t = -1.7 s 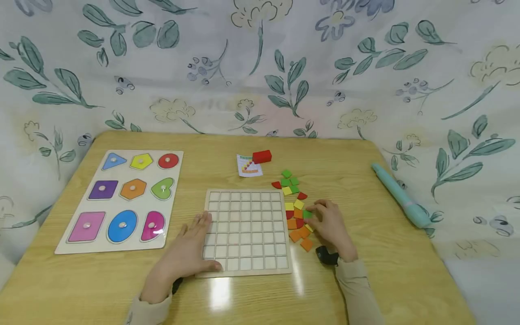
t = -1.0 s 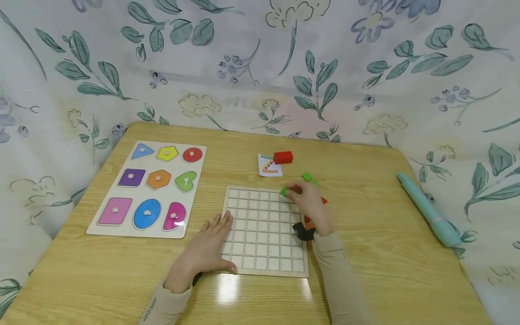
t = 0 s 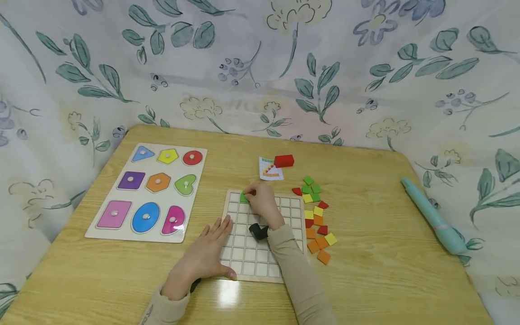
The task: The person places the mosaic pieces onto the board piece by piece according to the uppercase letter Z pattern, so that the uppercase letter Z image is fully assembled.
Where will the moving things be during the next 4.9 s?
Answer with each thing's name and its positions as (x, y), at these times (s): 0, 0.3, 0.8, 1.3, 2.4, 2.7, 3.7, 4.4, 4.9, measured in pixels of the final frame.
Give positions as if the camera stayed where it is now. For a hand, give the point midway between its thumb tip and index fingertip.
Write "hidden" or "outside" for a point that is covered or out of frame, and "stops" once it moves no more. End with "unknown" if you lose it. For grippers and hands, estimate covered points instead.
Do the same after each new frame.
green square tile: (315, 189) (315, 189) (315, 189) (316, 188) (314, 191) (317, 191) (303, 190) (255, 199) (256, 199)
right hand: (239, 194) (242, 192) (309, 182) (310, 187) (310, 189) (311, 187) (299, 186) (249, 195) (257, 190)

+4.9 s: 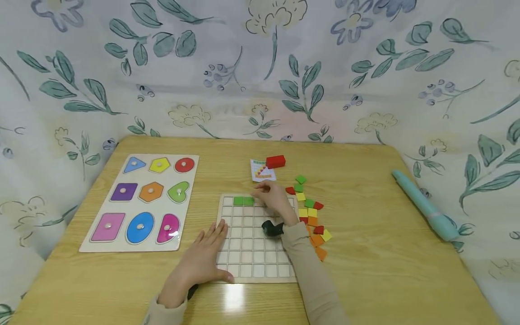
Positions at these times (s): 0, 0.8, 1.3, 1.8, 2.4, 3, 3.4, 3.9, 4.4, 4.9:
green square tile: (301, 180) (301, 180) (297, 181) (263, 194) (259, 201) stops
green square tile: (299, 188) (299, 188) (299, 188) (299, 188) (299, 188) (299, 188) (299, 191) (292, 184) (268, 199) (269, 201)
right hand: (249, 192) (295, 179) (293, 178) (260, 191) (254, 195) (297, 184) (296, 191) (290, 185) (265, 197) (275, 191)

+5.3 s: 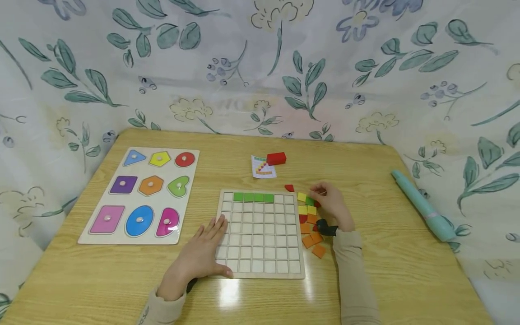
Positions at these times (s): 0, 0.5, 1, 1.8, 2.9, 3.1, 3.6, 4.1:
green square tile: (310, 201) (309, 200) (309, 201) (307, 194) (279, 198) stops
yellow square tile: (301, 197) (301, 197) (301, 197) (301, 197) (301, 197) (301, 197) (302, 195) (291, 192)
right hand: (305, 192) (305, 202) (305, 202) (302, 193) (278, 192) (292, 190) (299, 196) (287, 193)

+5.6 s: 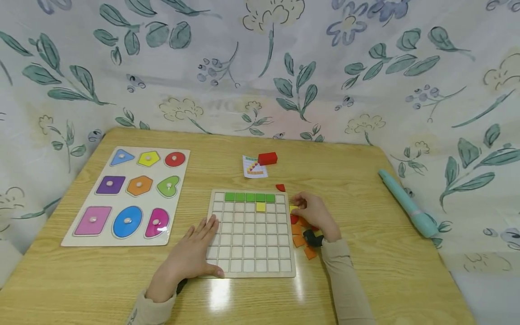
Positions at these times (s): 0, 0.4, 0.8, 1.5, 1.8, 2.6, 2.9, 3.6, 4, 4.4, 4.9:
yellow square tile: (293, 209) (293, 209) (293, 209) (296, 207) (294, 200) (251, 213) stops
yellow square tile: (305, 212) (305, 212) (305, 212) (305, 212) (305, 212) (305, 212) (305, 212) (305, 212) (309, 212) (285, 207) (244, 220)
right hand: (286, 206) (285, 208) (284, 207) (294, 205) (290, 203) (247, 212) (244, 217) (299, 204) (304, 213) (282, 205) (240, 217)

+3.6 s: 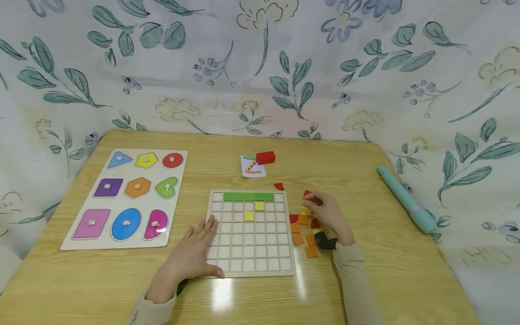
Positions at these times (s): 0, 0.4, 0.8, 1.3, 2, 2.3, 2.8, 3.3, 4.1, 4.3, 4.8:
yellow square tile: (306, 210) (307, 210) (283, 206) (242, 219) (236, 229) (240, 226) stops
yellow square tile: (319, 235) (319, 235) (319, 235) (319, 235) (319, 235) (319, 235) (319, 235) (319, 226) (321, 221) (318, 220) (265, 215)
right hand: (297, 202) (302, 211) (280, 204) (238, 217) (232, 227) (240, 220) (308, 213) (313, 227) (316, 220) (314, 218) (262, 215)

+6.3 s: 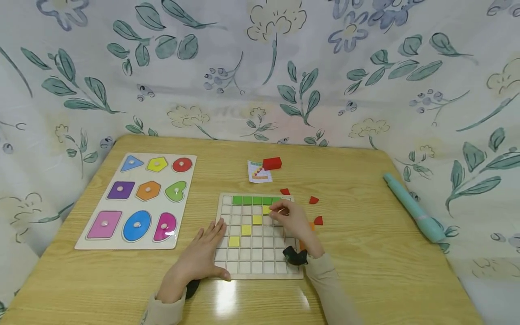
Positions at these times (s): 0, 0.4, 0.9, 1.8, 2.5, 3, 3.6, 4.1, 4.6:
orange square tile: (308, 227) (308, 227) (311, 225) (247, 234) (232, 254) stops
orange square tile: (302, 235) (302, 235) (302, 235) (302, 235) (302, 235) (302, 235) (302, 235) (304, 230) (257, 240)
right hand: (265, 213) (302, 214) (305, 223) (241, 230) (226, 252) (263, 224) (299, 233) (299, 229) (253, 236)

